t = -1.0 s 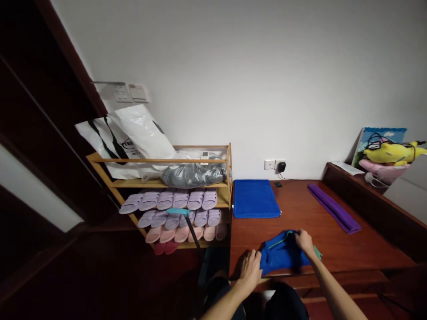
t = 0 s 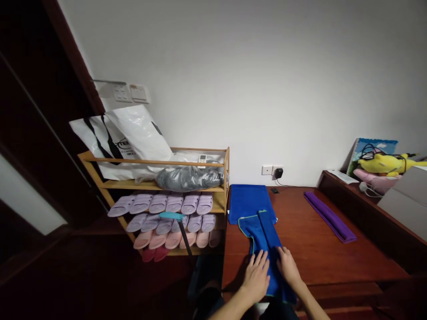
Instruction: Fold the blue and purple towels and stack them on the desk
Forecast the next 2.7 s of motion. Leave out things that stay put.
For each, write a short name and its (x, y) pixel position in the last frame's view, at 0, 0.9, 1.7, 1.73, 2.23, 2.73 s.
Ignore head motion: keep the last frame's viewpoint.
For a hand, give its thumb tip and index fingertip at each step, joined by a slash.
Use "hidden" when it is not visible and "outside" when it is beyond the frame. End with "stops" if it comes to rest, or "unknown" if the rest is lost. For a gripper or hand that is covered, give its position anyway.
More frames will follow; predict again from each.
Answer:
blue towel with green trim: (268, 252) (274, 259) (287, 260) (287, 259) (280, 256) (282, 263)
left hand: (270, 277)/(271, 261) (249, 283)/(254, 264) unknown
right hand: (283, 259)/(277, 247) (316, 266)/(310, 255) (332, 271)/(333, 260) (338, 271)/(340, 261) (293, 253)/(293, 244) (325, 248)/(332, 241)

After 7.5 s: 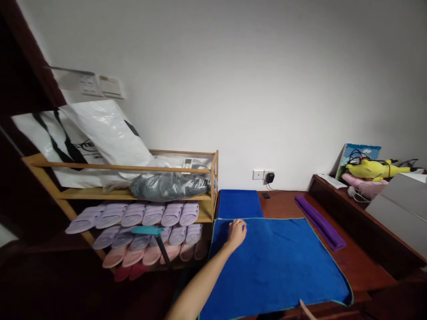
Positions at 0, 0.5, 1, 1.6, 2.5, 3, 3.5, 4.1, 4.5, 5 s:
blue towel with green trim: (270, 265) (270, 257) (270, 257) (274, 253) (270, 250) (270, 259) (269, 257) (275, 261) (299, 253) (267, 252)
left hand: (245, 227)/(248, 227) (267, 219)/(264, 215) (272, 223)/(272, 215) (272, 229)/(271, 218) (274, 231)/(271, 219) (271, 221)/(270, 217) (272, 220)/(270, 214) (276, 205)/(273, 205) (252, 208)/(251, 201) (222, 207)/(222, 199)

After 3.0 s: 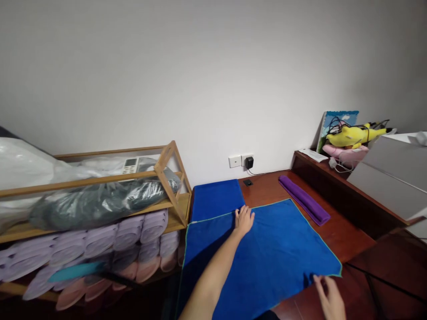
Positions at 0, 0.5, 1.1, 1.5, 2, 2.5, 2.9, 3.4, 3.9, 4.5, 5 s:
blue towel with green trim: (254, 260) (253, 259) (255, 275) (278, 287) (230, 296) (218, 256) (224, 257) (220, 261) (217, 293) outside (233, 287)
left hand: (252, 215)/(251, 210) (254, 213)/(251, 207) (250, 204)/(248, 204) (194, 239)/(200, 220) (119, 265)/(133, 239) (133, 224)/(133, 222) (146, 231)/(146, 232) (140, 241)/(133, 244) (95, 293)/(95, 290) (139, 308)/(129, 318) (188, 252)/(185, 246)
right hand: (312, 281)/(311, 282) (274, 286)/(273, 299) (316, 301)/(316, 304) (378, 272)/(366, 234) (310, 233)/(303, 221) (285, 208)/(282, 200) (285, 204)/(290, 197) (293, 209)/(294, 203) (315, 229)/(312, 219) (297, 242)/(300, 239) (265, 224)/(264, 225)

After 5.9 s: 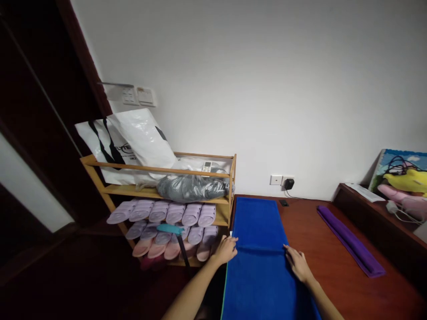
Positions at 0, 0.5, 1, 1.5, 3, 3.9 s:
blue towel with green trim: (264, 285) (266, 310) outside (294, 314) (263, 266) (269, 268)
folded plain blue towel: (258, 222) (260, 262) (244, 315) (244, 315) (244, 315) hidden
left hand: (235, 250)/(239, 249) (229, 295)/(232, 294) outside (200, 300)/(192, 312) (228, 218)/(224, 223) (257, 275)/(255, 253)
right hand: (287, 255)/(282, 246) (302, 301)/(293, 287) outside/(367, 314) (397, 284)/(394, 277) (294, 220)/(294, 223) (285, 272)/(288, 258)

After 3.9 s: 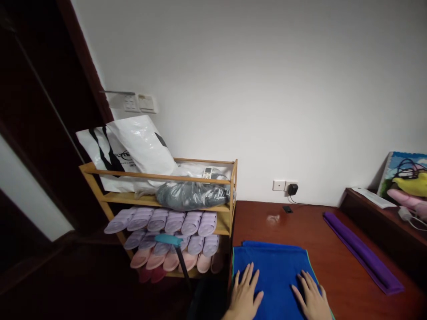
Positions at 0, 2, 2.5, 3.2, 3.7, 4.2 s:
blue towel with green trim: (275, 283) hidden (268, 238) (265, 225) stops

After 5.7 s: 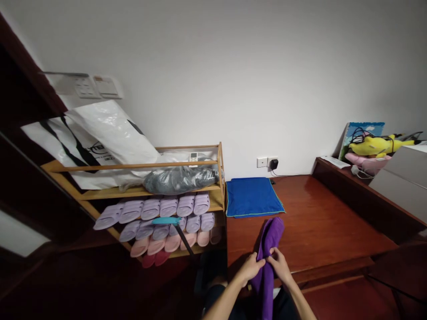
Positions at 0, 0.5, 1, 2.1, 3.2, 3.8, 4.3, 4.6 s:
purple towel: (268, 262) (264, 269) (264, 261) (261, 255) (278, 250) (280, 245) (289, 238) (290, 241)
left hand: (265, 259)/(265, 255) (259, 252)/(258, 246) (255, 259)/(253, 252) (233, 259)/(231, 255) (228, 251)/(223, 257) (251, 251)/(250, 236) (250, 250)/(249, 235) (244, 247)/(246, 238)
right hand: (268, 256)/(270, 256) (271, 255)/(271, 251) (270, 253)/(272, 240) (292, 252)/(288, 241) (337, 241)/(333, 231) (300, 248)/(297, 236) unknown

